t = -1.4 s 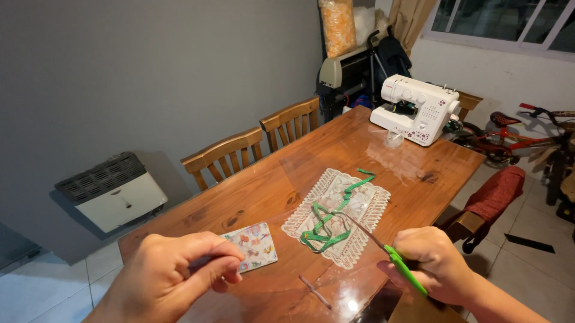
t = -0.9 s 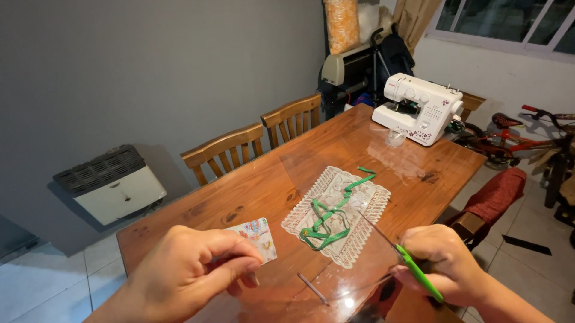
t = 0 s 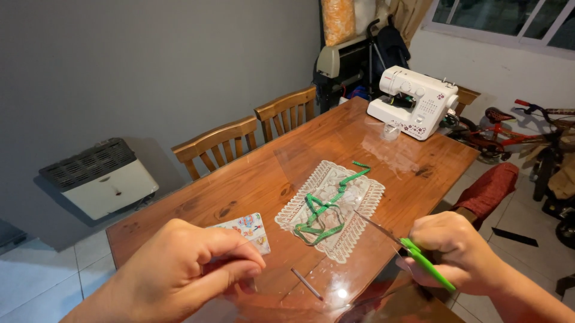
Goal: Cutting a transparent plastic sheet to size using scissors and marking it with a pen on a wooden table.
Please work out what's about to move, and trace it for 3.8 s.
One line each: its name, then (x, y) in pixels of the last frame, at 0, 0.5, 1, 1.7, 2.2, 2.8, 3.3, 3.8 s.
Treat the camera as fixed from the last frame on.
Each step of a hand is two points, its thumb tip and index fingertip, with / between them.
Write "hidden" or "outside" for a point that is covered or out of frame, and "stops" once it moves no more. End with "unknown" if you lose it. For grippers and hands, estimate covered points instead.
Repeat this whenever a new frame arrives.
green-handled scissors: (404, 245) (408, 250) (406, 248) (406, 239) (404, 232) (418, 233) (413, 235) (414, 229)
transparent plastic sheet: (319, 238) (317, 241) (312, 242) (317, 231) (314, 227) (307, 233) stops
left hand: (254, 267)/(252, 284) (263, 273)/(260, 290) (267, 273)/(265, 292) (271, 260)/(271, 276) (268, 256)/(267, 271) (261, 258)/(260, 273) (273, 260)/(265, 274) (276, 257)/(270, 269)
right hand: (399, 260)/(433, 262) (405, 268)/(439, 264) (404, 268)/(441, 261) (403, 262)/(427, 258) (403, 250)/(439, 244) (417, 246)/(448, 240) (414, 251)/(449, 238) (414, 246)/(438, 238)

